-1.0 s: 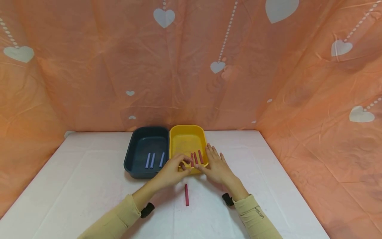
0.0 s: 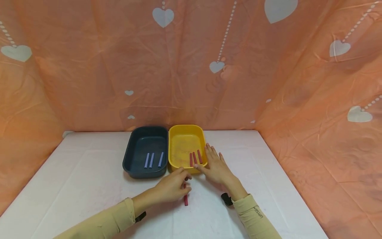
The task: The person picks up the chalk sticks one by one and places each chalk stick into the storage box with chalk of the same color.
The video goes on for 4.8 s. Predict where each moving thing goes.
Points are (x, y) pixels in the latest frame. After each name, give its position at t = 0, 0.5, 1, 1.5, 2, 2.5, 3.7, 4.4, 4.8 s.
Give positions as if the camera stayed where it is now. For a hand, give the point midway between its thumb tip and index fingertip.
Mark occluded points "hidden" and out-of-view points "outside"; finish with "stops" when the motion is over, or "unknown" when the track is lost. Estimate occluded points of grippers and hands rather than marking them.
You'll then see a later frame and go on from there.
red chalk stick: (186, 195) (185, 195) (184, 195) (185, 195) (184, 196) (182, 185) (184, 157) (183, 159) (182, 160)
left hand: (188, 185) (188, 190) (184, 192) (186, 192) (184, 187) (179, 177) (183, 150) (183, 154) (181, 156)

